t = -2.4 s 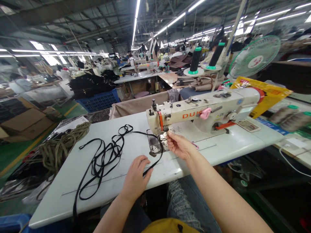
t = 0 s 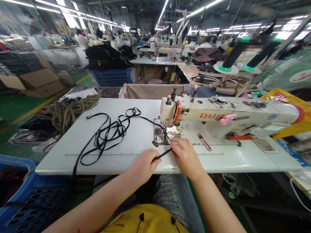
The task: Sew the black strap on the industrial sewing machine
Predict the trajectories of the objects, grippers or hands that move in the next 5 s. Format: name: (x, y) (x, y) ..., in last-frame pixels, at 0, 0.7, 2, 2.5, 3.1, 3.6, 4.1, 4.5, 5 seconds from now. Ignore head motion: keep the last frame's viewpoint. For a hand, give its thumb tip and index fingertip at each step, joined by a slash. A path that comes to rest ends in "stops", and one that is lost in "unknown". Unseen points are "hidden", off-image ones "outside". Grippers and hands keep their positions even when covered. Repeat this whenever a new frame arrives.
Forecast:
long black strap: (112, 128) (115, 127) (118, 126) (118, 125) (118, 125) (115, 124) (113, 126) (112, 126) (110, 125)
left hand: (162, 163)/(160, 162) outside unknown
right hand: (171, 148)/(169, 148) (166, 145)/(164, 137) (166, 150)/(162, 146) (166, 149)/(163, 144) stops

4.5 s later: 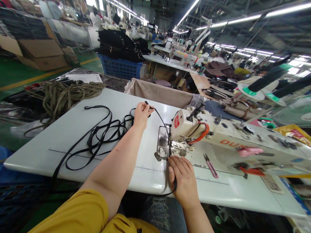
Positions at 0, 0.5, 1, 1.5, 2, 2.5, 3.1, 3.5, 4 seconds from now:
long black strap: (114, 126) (112, 126) (110, 125) (110, 125) (107, 126) (102, 127) (110, 127) (113, 128) (118, 128)
left hand: (150, 102)/(146, 106) (142, 98)/(139, 101) (134, 95)/(130, 99) (127, 92)/(123, 97) (120, 95)/(118, 97) (122, 96)/(118, 98) (141, 109)/(144, 104) (155, 114)/(159, 111) (171, 134)/(170, 134)

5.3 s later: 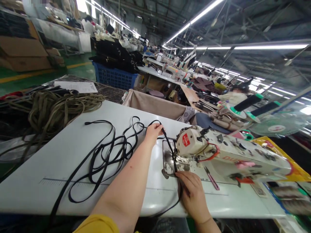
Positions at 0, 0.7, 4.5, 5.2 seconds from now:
long black strap: (119, 141) (121, 143) (124, 149) (134, 151)
left hand: (164, 124)/(162, 126) (165, 125)/(161, 127) outside outside
right hand: (185, 183)/(177, 175) (203, 168)/(195, 169) (206, 198)/(202, 187) (187, 189)/(183, 180)

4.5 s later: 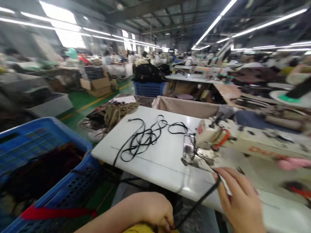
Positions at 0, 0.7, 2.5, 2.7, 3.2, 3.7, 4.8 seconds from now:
long black strap: (150, 133) (155, 133) (150, 134) (148, 134) (148, 134) (147, 133) (143, 134)
left hand: outside (218, 229)/outside unknown
right hand: (218, 179)/(214, 169) (203, 174)/(199, 166) (200, 174)/(194, 165) stops

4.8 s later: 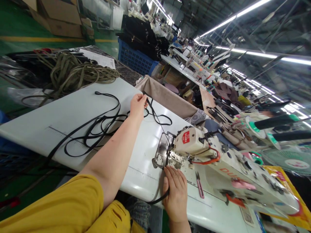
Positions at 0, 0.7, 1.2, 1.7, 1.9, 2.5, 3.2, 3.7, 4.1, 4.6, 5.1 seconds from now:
long black strap: (113, 120) (112, 120) (110, 120) (110, 120) (111, 120) (109, 120) (117, 119) (118, 118) stops
left hand: (146, 95)/(144, 97) (137, 86)/(133, 91) (129, 82)/(125, 85) (122, 82)/(121, 84) (122, 84)/(120, 85) (122, 92)/(119, 88) (163, 128)/(163, 125) (152, 111)/(154, 111) (142, 101)/(143, 99) (167, 130)/(172, 127) (164, 124)/(167, 120)

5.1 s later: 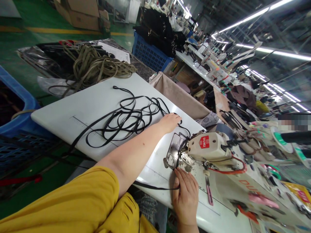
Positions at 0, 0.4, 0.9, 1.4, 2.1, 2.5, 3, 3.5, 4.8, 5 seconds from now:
long black strap: (134, 114) (134, 113) (133, 113) (133, 113) (130, 113) (128, 112) (128, 108) (132, 110) (159, 117) (161, 117)
left hand: (177, 125)/(180, 121) (174, 123)/(174, 124) (172, 113)/(171, 115) (163, 100)/(163, 103) (146, 83)/(148, 86) (140, 76)/(142, 81) (142, 75)/(143, 80) (172, 82)/(165, 90) (181, 151)/(173, 146) (180, 149)/(172, 144)
right hand: (177, 179)/(174, 170) (177, 179)/(174, 170) (177, 179)/(174, 171) (177, 179)/(174, 170) (178, 180)/(174, 171) (177, 180)/(176, 171) (178, 181)/(176, 172) (165, 151)/(168, 139) (190, 210)/(187, 200) (192, 211)/(188, 201)

